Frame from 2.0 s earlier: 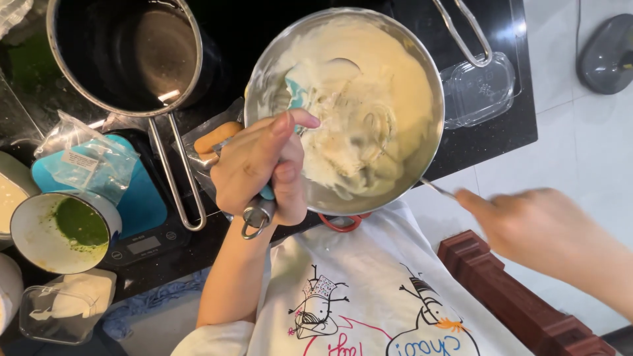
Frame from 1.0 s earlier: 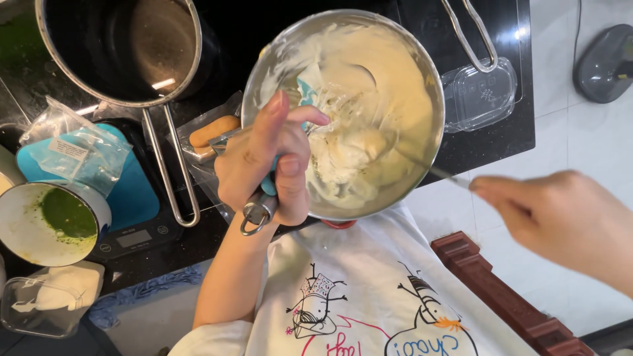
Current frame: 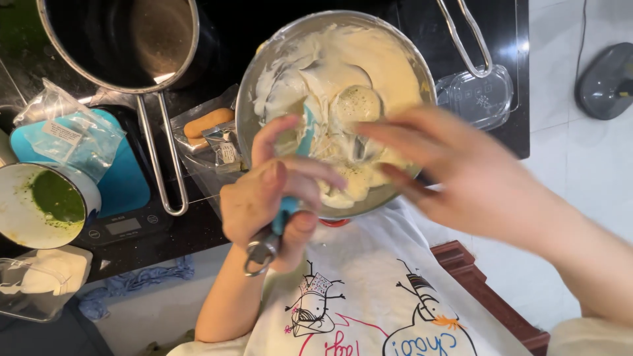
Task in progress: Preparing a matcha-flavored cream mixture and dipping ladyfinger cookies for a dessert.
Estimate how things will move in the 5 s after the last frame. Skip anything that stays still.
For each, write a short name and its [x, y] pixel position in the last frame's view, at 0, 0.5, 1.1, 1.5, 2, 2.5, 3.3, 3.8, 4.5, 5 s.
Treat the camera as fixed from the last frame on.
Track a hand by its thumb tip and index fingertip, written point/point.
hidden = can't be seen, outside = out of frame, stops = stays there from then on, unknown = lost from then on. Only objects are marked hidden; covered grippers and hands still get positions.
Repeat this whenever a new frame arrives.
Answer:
teal silicone spatula: [300, 158] [380, 135] [424, 165] [371, 195] [356, 199] [384, 201] [447, 210] [396, 172] [419, 198] [412, 222]
steel whisk: [292, 203] [269, 194] [189, 214] [169, 134] stops
steel ladle: [396, 133] [396, 133] [396, 133] [396, 133] [314, 237] [309, 269] [324, 218] [316, 221] [213, 199] [231, 213]
left hand: [312, 218]/[277, 159] [273, 239]/[160, 140] [127, 254]/[113, 213] [380, 296]/[384, 304] [414, 313]/[417, 306] [407, 336]/[411, 335] [442, 342]/[398, 328] [429, 324]/[385, 317] [130, 345]/[82, 329] outside/[146, 339]
right hand: [384, 177]/[358, 129] [391, 168]/[374, 132] [447, 184]/[450, 168] [392, 212]/[391, 200] [371, 216]/[375, 207] [410, 232]/[419, 239] [496, 238]/[500, 222] [422, 205]/[425, 198] [530, 217]/[534, 221] [511, 291]/[513, 281]

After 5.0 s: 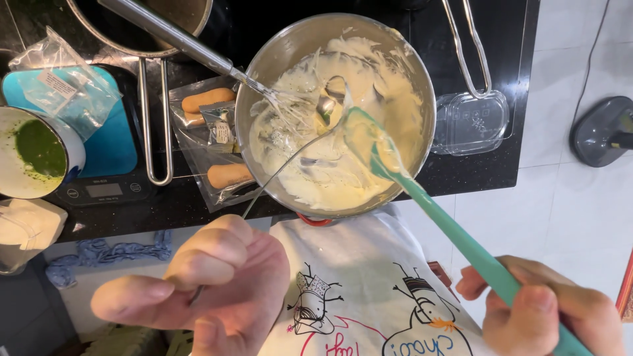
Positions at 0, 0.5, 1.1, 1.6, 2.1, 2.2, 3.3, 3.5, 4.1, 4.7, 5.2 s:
teal silicone spatula: [435, 216] [425, 193] [437, 200] [429, 176] [459, 185] [453, 196] [394, 185] [385, 190] [242, 166] stops
steel ladle: [284, 166] [285, 166] [251, 157] [274, 165] [254, 151] [252, 152] [252, 192] [253, 196] [172, 264] [51, 272] [8, 240]
left hand: [207, 320]/[164, 289] [202, 327]/[164, 293] [84, 247]/[95, 224] [145, 263]/[143, 237] [100, 236]/[115, 204] [102, 237]/[118, 204] [81, 290]/[118, 269] [90, 295]/[112, 267] outside outside outside
right hand: [538, 287]/[529, 283] [486, 227]/[488, 230] [552, 244]/[538, 251] [492, 196]/[491, 208] [568, 225]/[551, 242] [562, 231]/[548, 246] [450, 179]/[449, 184] [431, 191]/[435, 180] [429, 210]/[416, 152] [240, 285]/[228, 246] [146, 289]/[149, 249]

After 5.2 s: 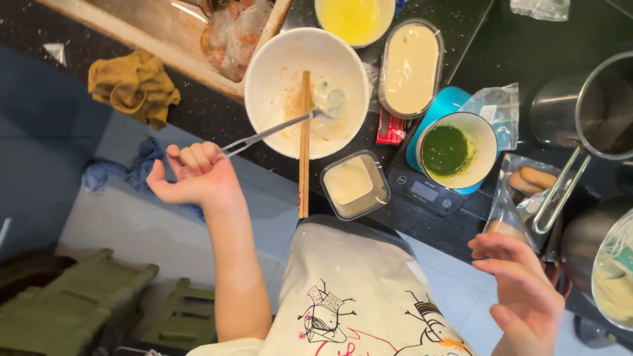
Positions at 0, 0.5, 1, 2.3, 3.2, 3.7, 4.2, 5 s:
teal silicone spatula: [625, 259] [625, 259] [625, 259] outside outside outside outside outside
steel whisk: [553, 172] [553, 172] [553, 172] [613, 231] [598, 238] [583, 227] [558, 206] [571, 241]
steel ladle: [269, 132] [263, 126] [367, 125] hidden hidden hidden hidden hidden
left hand: [153, 162]/[175, 155] [170, 153]/[153, 119] [349, 279]/[313, 246] outside outside outside outside outside
right hand: [493, 307]/[481, 268] [471, 332]/[469, 286] outside outside outside/[624, 339] outside/[630, 341] outside outside

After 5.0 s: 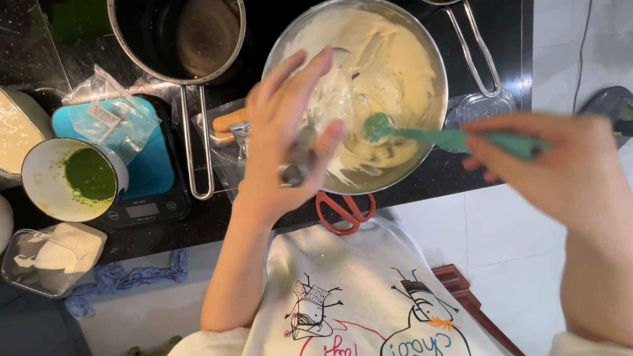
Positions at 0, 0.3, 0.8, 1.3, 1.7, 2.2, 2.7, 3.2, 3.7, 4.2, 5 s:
teal silicone spatula: [440, 138] [401, 117] [339, 107] [260, 119] [249, 123] [248, 127] [248, 126] [248, 119] [242, 154] [251, 169] [299, 154]
steel whisk: [309, 138] [377, 156] [405, 151] [433, 147] [457, 155] [450, 158] [464, 139] [430, 174] [442, 119] [432, 55] [432, 55]
small white bowl of matcha: [73, 179] [73, 179] [73, 179] [73, 179] [73, 179] [73, 179] [73, 179] [73, 179] [73, 179] [73, 179] [69, 205]
left hand: [345, 122]/[321, 62] [393, 172]/[387, 41] [394, 153]/[352, 46] [219, 112]/[259, 104] [208, 114]/[244, 101] [209, 124]/[247, 100] [209, 120]/[246, 99] [210, 111]/[246, 90] [212, 139]/[186, 113] [217, 174]/[157, 161] outside/[11, 201]
right hand: [476, 145]/[472, 123] [408, 133]/[403, 102] [405, 155]/[420, 142] [455, 146]/[461, 155] [480, 143]/[485, 158] [478, 144]/[484, 149] [491, 132]/[502, 146] [456, 166]/[466, 163] [490, 121]/[485, 123] [500, 123]/[490, 125] [148, 210]/[160, 179]

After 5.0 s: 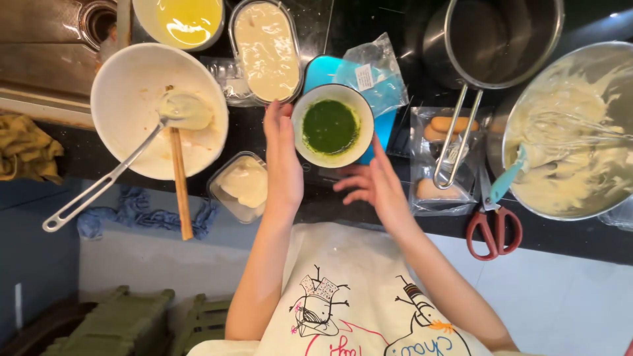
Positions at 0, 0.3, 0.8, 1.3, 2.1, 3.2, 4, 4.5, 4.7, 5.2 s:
small white bowl of matcha: [332, 126] [339, 139] [404, 198] [597, 235] outside outside [607, 166] [390, 151] [376, 138] [372, 128]
left hand: [281, 121]/[275, 97] [284, 129]/[287, 110] [361, 202]/[348, 143] [615, 226]/[546, 161] [621, 157]/[561, 125] [592, 148]/[540, 119] [425, 184]/[395, 137] [333, 126]/[344, 90] [330, 111]/[339, 88] [336, 105]/[327, 81]
right hand: [374, 161]/[372, 136] [377, 154]/[371, 131] [468, 232]/[453, 177] outside outside outside outside [425, 172]/[414, 144] [408, 156]/[405, 130] [402, 149]/[407, 123]

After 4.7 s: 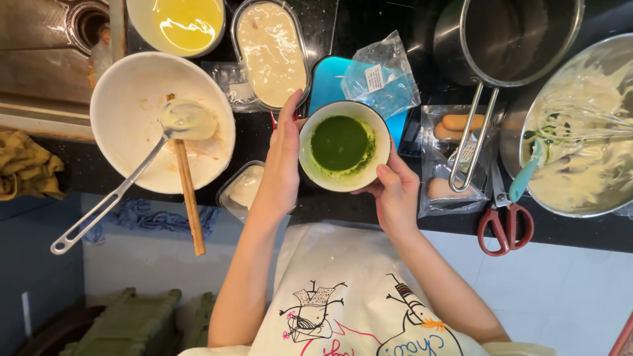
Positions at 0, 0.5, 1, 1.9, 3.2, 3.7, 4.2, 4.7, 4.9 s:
teal silicone spatula: [527, 171] [527, 171] [527, 171] [572, 179] [543, 136] [511, 137] [504, 135] [533, 155] [533, 150]
steel whisk: [603, 127] [603, 127] [603, 127] [580, 172] [551, 195] [539, 200] [557, 171] [551, 205] [495, 198]
large steel mixing bowl: [584, 126] [584, 126] [584, 126] [584, 126] [584, 126] [595, 119] [599, 123] [622, 148] [621, 136]
small white bowl of matcha: [344, 145] [340, 134] [361, 120] stops
left hand: [285, 122]/[301, 92] [294, 113]/[287, 84] [414, 230]/[364, 158] [558, 177]/[551, 182] [570, 119]/[583, 63] [548, 122]/[523, 111] [532, 122]/[536, 117] [570, 139]/[584, 128] [568, 138]/[583, 126]
right hand: [380, 163]/[378, 132] [376, 154]/[381, 124] [582, 268]/[555, 271] outside outside outside outside outside [622, 242]/[613, 218]

